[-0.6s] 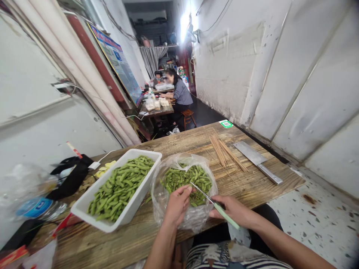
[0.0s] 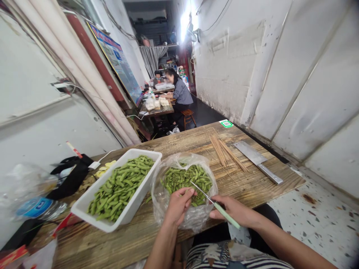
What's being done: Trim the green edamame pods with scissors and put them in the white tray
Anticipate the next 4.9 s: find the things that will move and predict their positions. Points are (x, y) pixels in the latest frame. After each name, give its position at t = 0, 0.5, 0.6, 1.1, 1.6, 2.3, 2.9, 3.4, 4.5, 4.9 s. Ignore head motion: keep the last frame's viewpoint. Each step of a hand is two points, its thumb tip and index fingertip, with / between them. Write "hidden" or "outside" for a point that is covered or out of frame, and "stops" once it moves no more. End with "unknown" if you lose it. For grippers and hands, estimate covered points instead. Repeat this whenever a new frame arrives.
handful of green edamame pods: (188, 194) (186, 192) (185, 191) (186, 194) (185, 195) (133, 176) hidden hidden hidden hidden
handful of green edamame pods: hidden hidden hidden hidden hidden hidden hidden (185, 192) (192, 196) (191, 197)
left hand: (195, 189)/(196, 192) (192, 188)/(190, 192) (192, 189)/(187, 193) (194, 193)/(190, 195) (195, 194)/(193, 195) (142, 171)/(142, 167) (185, 199)/(187, 201) (191, 192)/(192, 194) (198, 192)/(197, 201) (199, 194)/(197, 204)
right hand: (210, 215)/(210, 210) (208, 209)/(211, 210) (208, 209)/(211, 209) (211, 218)/(210, 210) (211, 219)/(211, 211) (213, 215)/(215, 211) (214, 211)/(218, 209) (213, 214)/(214, 212) (212, 215)/(210, 210) (211, 218)/(212, 214)

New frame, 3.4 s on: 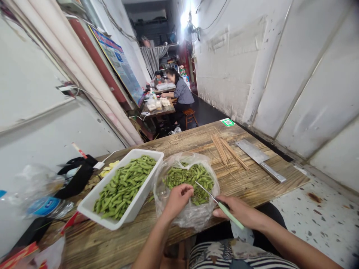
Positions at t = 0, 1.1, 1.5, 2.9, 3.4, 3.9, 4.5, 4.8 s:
handful of green edamame pods: (187, 191) (194, 195) (193, 196) (194, 187) (193, 188) (192, 187) (189, 181) (193, 181)
left hand: (193, 191)/(194, 193) (200, 191)/(199, 200) (200, 193)/(199, 203) (202, 184)/(198, 189) (198, 183)/(196, 187) (198, 181)/(195, 188) (194, 178)/(192, 179) (198, 181)/(196, 183)
right hand: (215, 213)/(216, 211) (214, 214)/(212, 209) (213, 217)/(214, 213) (214, 207)/(216, 208) (213, 206)/(216, 208) (214, 208)/(213, 209) (216, 202)/(217, 204) (216, 203)/(218, 205)

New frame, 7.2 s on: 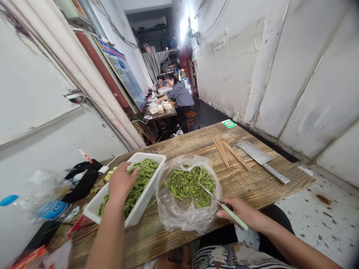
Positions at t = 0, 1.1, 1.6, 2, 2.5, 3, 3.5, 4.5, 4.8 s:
handful of green edamame pods: hidden hidden (190, 193) (190, 192) (189, 188) (184, 188) hidden hidden hidden
left hand: (138, 166)/(134, 163) (186, 193)/(190, 191) (197, 188)/(196, 192) (197, 188)/(194, 191) (194, 185)/(188, 190) (185, 185)/(183, 186) (127, 173)/(119, 166) (199, 186)/(197, 186) (201, 187)/(199, 189)
right hand: (217, 212)/(221, 214) (214, 211)/(220, 213) (211, 213)/(216, 215) (212, 210)/(218, 213) (212, 212)/(212, 213) (212, 211)/(214, 213) (214, 212)/(216, 214) (213, 208)/(219, 213) (213, 210)/(220, 214)

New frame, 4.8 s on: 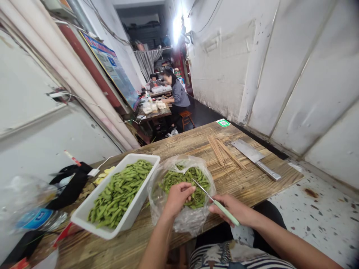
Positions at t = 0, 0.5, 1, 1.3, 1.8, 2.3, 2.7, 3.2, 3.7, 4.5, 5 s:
handful of green edamame pods: (187, 189) (186, 187) (185, 187) (176, 188) (180, 190) (183, 193) (183, 192) (184, 192) (185, 193) stops
left hand: (196, 187)/(194, 189) (191, 185)/(187, 184) (190, 184)/(188, 185) (180, 190)/(182, 186) (187, 199)/(190, 197) (191, 190)/(191, 190) (193, 189)/(191, 191) (193, 189)/(192, 191) (193, 188)/(193, 189) (190, 187)/(189, 191) (199, 195)/(201, 195)
right hand: (208, 209)/(215, 213) (210, 208)/(210, 209) (207, 208)/(214, 212) (209, 207)/(210, 209) (210, 211)/(214, 212) (210, 215)/(212, 216) (210, 214)/(210, 214) (208, 215)/(212, 215) (208, 217)/(210, 213) (212, 208)/(215, 209) (213, 208)/(217, 209)

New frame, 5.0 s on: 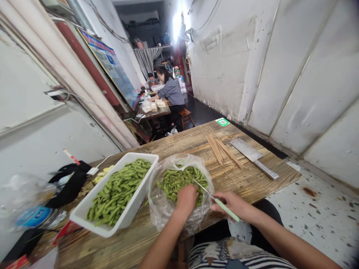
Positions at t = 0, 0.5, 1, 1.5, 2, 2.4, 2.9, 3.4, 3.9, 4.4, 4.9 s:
handful of green edamame pods: (185, 192) (188, 192) (186, 191) (186, 191) (179, 190) (122, 172) hidden hidden hidden hidden hidden
handful of green edamame pods: hidden hidden hidden hidden hidden hidden hidden hidden (171, 191) (179, 193) (184, 194)
left hand: (197, 194)/(199, 194) (195, 190)/(194, 192) (195, 188)/(193, 191) (191, 186)/(190, 189) (181, 183)/(180, 184) (132, 168)/(128, 163) (184, 200)/(190, 187) (173, 199)/(176, 186) (174, 189)/(176, 187) (184, 192)/(184, 193) (191, 190)/(191, 192)
right hand: (210, 208)/(215, 209) (210, 212)/(213, 211) (208, 211)/(213, 212) (209, 212)/(210, 211) (207, 210)/(212, 212) (209, 210)/(213, 211) (211, 209)/(214, 210) (210, 213)/(213, 214) (211, 214)/(214, 214) (209, 210)/(211, 211) (207, 214)/(207, 214)

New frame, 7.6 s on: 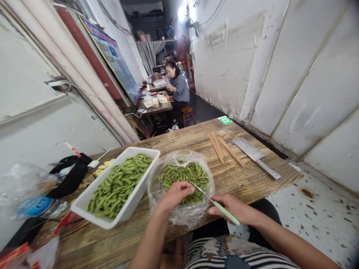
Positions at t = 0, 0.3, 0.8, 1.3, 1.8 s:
handful of green edamame pods: (187, 188) (187, 186) (188, 185) (137, 172) hidden
left hand: (197, 189)/(194, 192) (193, 185)/(190, 186) (196, 182)/(192, 183) (145, 168)/(145, 162) (184, 187)/(185, 188)
right hand: (209, 211)/(213, 213) (210, 205)/(211, 207) (209, 203)/(211, 207) (209, 206)/(209, 207) (210, 206)/(211, 209)

